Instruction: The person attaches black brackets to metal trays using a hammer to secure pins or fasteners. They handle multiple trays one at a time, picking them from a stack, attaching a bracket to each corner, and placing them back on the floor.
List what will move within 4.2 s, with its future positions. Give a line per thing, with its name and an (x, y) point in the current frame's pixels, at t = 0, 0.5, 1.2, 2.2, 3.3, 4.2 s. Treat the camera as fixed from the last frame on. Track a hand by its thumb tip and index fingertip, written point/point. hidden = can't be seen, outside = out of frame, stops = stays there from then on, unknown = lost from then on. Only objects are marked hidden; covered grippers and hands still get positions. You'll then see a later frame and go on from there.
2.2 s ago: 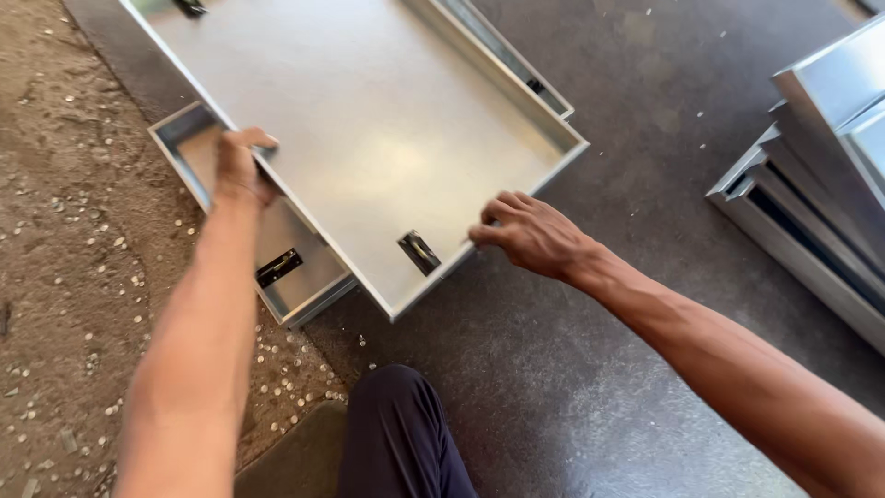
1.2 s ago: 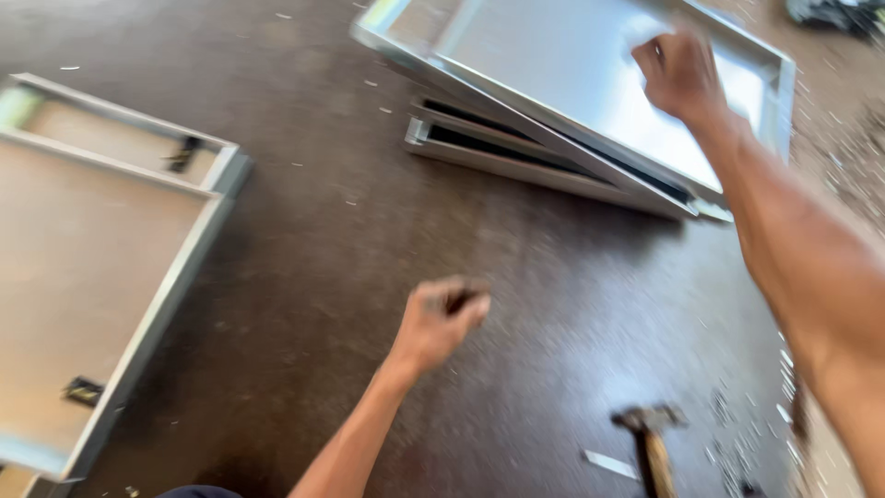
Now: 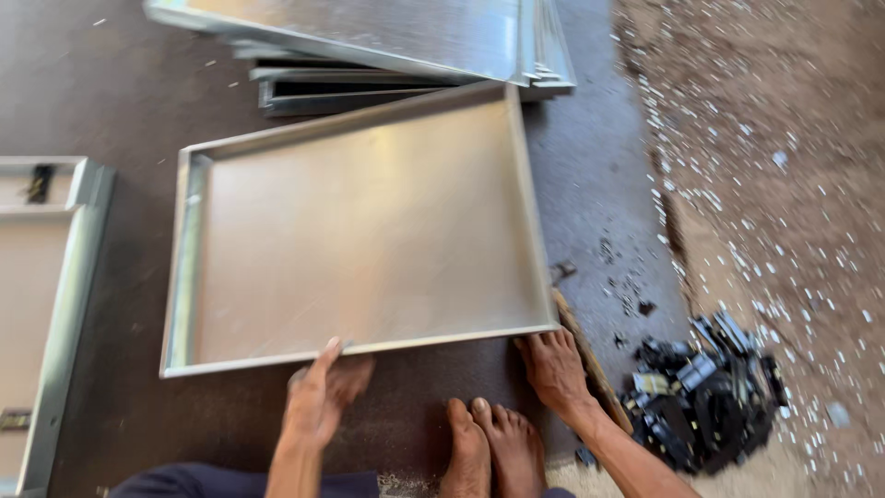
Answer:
shallow rectangular metal tray: (359, 235) (339, 250) (336, 288) stops
black latch bracket with brass pin: hidden hidden (623, 351) (418, 348) (462, 234) (466, 229)
left hand: (334, 348)/(352, 353) (451, 356)/(422, 353) (572, 339)/(569, 326) (415, 359)/(407, 335) (455, 235)/(459, 230) (462, 240)/(457, 225)
right hand: (522, 347)/(527, 330) (648, 352)/(658, 345) (627, 353)/(630, 344) (621, 294)/(624, 289) (506, 231)/(509, 225) (506, 228)/(504, 224)

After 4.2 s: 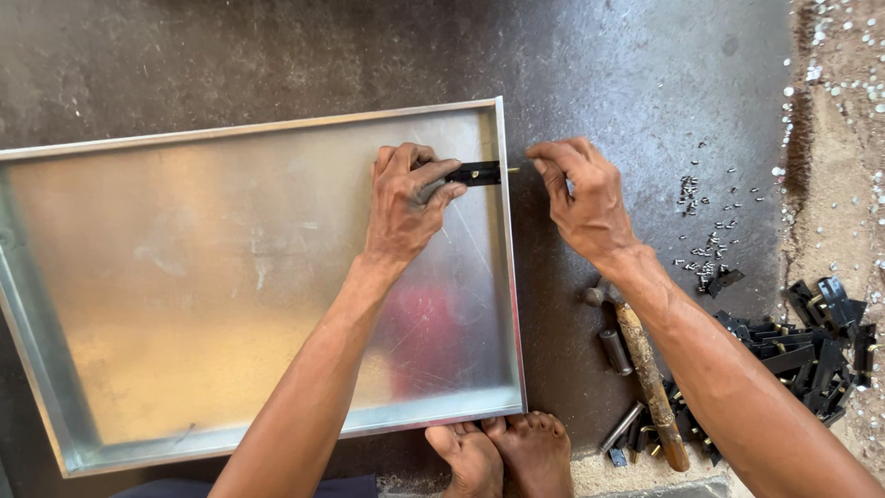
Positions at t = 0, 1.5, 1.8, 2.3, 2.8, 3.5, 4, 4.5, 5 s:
wooden-handled hammer: (644, 367) (642, 356) (599, 277) (565, 239) (678, 276) (667, 293) (735, 255) (817, 269) (639, 263)
black latch bracket with brass pin: (474, 173) (506, 223) (489, 221) (480, 211) (558, 282) stops
thin steel punch rod: (621, 427) (621, 427) (621, 427) (621, 427) (621, 427) (522, 169) (534, 149) (538, 147) (535, 164)
left hand: (467, 189)/(460, 162) (509, 205)/(481, 180) (495, 192)/(483, 180) (488, 189)/(482, 182) (502, 219)/(494, 233) (530, 215)/(528, 184) (530, 156)/(537, 130) (528, 162)/(539, 141) (525, 160)/(538, 148)
right hand: (541, 168)/(537, 159) (651, 396)/(662, 400) (607, 334)/(605, 351) (587, 288)/(591, 310) (685, 339)/(675, 368) (672, 358)/(663, 387) (739, 347)/(695, 352) (740, 376)/(696, 362) (657, 332)/(651, 364)

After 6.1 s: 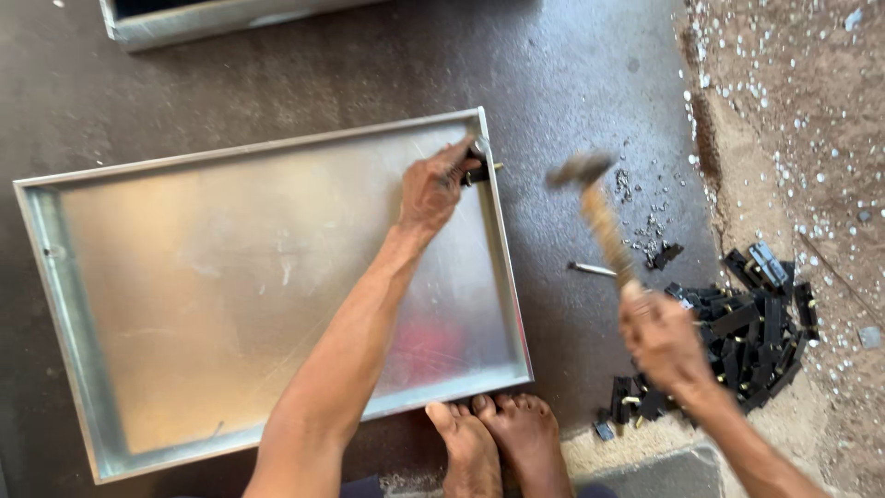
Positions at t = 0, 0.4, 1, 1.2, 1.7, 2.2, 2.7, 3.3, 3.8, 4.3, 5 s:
shallow rectangular metal tray: (281, 290) (281, 290) (281, 290) (281, 290) (281, 290) (281, 290) (281, 290) (286, 206) (306, 281) stops
wooden-handled hammer: (608, 238) (546, 220) (590, 340) (613, 376) (618, 381) (618, 381) (618, 381) (618, 381) (618, 381) (606, 386) (533, 248)
black latch bracket with brass pin: (476, 173) (476, 173) (478, 181) (479, 182) (458, 177) (442, 170) (442, 170) (453, 107) (459, 159) stops
stubby steel rivet-setting punch: (477, 148) (473, 157) (496, 196) (482, 197) (447, 202) (412, 206) (386, 319) (232, 331) (390, 412) (413, 332) hidden
left hand: (466, 166)/(474, 143) (468, 166)/(472, 143) (482, 193)/(485, 177) (480, 193)/(476, 177) (457, 186)/(450, 171) (437, 207)/(427, 181) (410, 312)/(400, 308) (304, 315)/(289, 319) (415, 401)/(397, 402) (438, 348)/(419, 347) (441, 163)/(408, 95)
right hand: (637, 296)/(631, 331) (574, 256)/(585, 294) (607, 379)/(622, 383) (643, 410)/(659, 395) (636, 229)/(640, 222) (560, 69)/(581, 25) (593, 184)/(584, 172) (474, 183)/(476, 160) (584, 360)/(605, 326) (626, 424)/(644, 396) (554, 300)/(557, 320)

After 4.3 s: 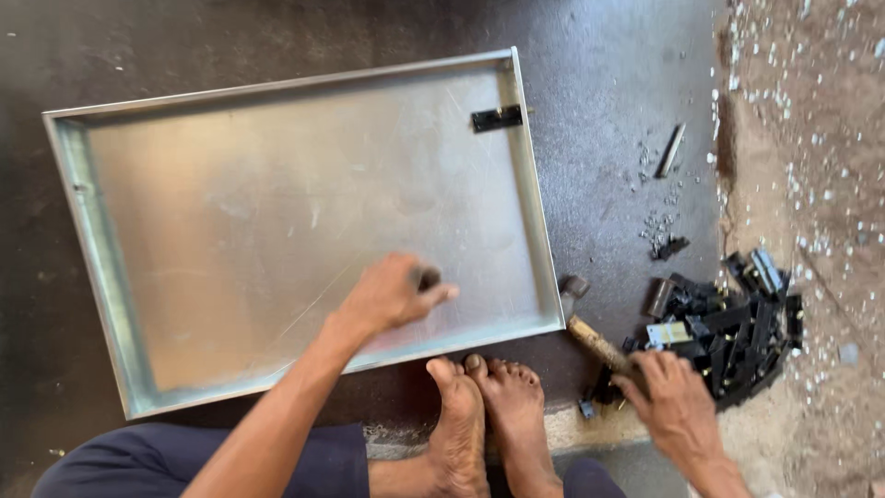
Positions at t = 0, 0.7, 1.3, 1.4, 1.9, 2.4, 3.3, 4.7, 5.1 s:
shallow rectangular metal tray: (312, 228) (312, 228) (312, 228) (312, 228) (312, 228) (312, 228) (312, 228) (161, 203) (212, 156)
wooden-handled hammer: (603, 349) (553, 205) (555, 187) (558, 183) (591, 170) (688, 170) (588, 172) (594, 160) (594, 160)
black latch bracket with brass pin: (496, 119) (496, 119) (496, 119) (496, 119) (496, 119) (496, 119) (496, 119) outside (46, 281)
left hand: (451, 294)/(430, 293) (464, 113)/(437, 37) (468, 113)/(435, 59) (469, 115)/(436, 60) (471, 119)/(442, 47) (469, 121)/(441, 32) (477, 94)/(444, 61) (153, 318)/(160, 295) (415, 256)/(391, 238)
right hand: (619, 384)/(638, 360) (570, 256)/(569, 278) (564, 243)/(567, 277) (565, 237)/(568, 269) (581, 237)/(575, 258) (592, 218)/(577, 242) (594, 207)/(608, 232) (338, 254)/(314, 255) (555, 246)/(552, 240)

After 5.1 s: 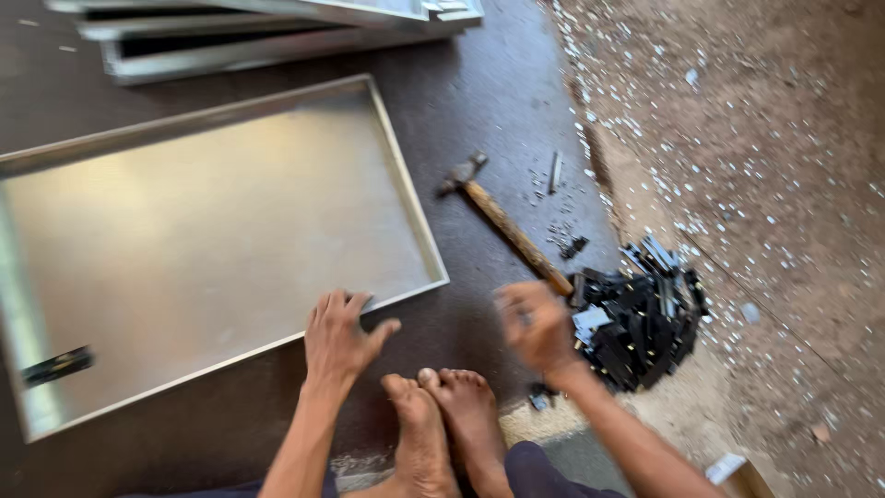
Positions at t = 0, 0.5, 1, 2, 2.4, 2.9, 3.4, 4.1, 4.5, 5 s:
shallow rectangular metal tray: (207, 249) (287, 222) stops
wooden-handled hammer: (506, 228) (506, 228) (506, 228) (506, 228) (506, 228) (506, 228) (506, 228) (542, 224) (514, 288) (506, 277)
black latch bracket with brass pin: (58, 365) hidden hidden (136, 338) stops
black latch bracket with brass pin: hidden hidden (666, 332) (375, 274) (397, 276) (424, 254) (434, 250) (449, 253) stops
small black latch catch: hidden hidden hidden (436, 186) (509, 273) hidden hidden (526, 277) stops
left hand: (388, 322)/(365, 308) (452, 310)/(446, 305) (584, 358)/(580, 359) (368, 296)/(363, 280) (384, 295)/(388, 281) (419, 274)/(414, 255) (430, 268)/(424, 252) (440, 267)/(438, 253) stops
right hand: (511, 301)/(509, 296) (657, 312)/(663, 287) (644, 352)/(659, 332) (452, 198)/(441, 176) (525, 271)/(513, 259) (459, 246)/(454, 224) (453, 261)/(460, 261) (568, 266)/(576, 270) (539, 337)/(542, 358) (533, 322)/(544, 351)

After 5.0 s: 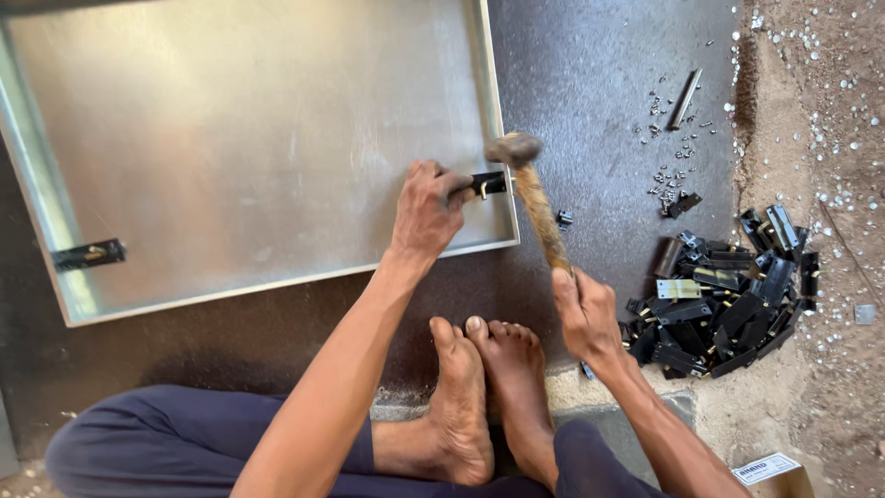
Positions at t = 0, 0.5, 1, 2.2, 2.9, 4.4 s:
wooden-handled hammer: (541, 219) (610, 309) (613, 296) (595, 237) (726, 331) (812, 335)
thin steel punch rod: (684, 100) (619, 91) (539, 81) (502, 167) (605, 350) hidden
left hand: (465, 193)/(466, 180) (699, 112)/(686, 109) (550, 98)/(550, 52) (494, 176)/(505, 164) (653, 268)/(668, 259) (487, 170)/(498, 150)
right hand: (560, 272)/(564, 303) (615, 359)/(599, 383) (624, 350)/(612, 377) (604, 310)/(599, 323) (704, 391)/(675, 409) (705, 348)/(658, 325)

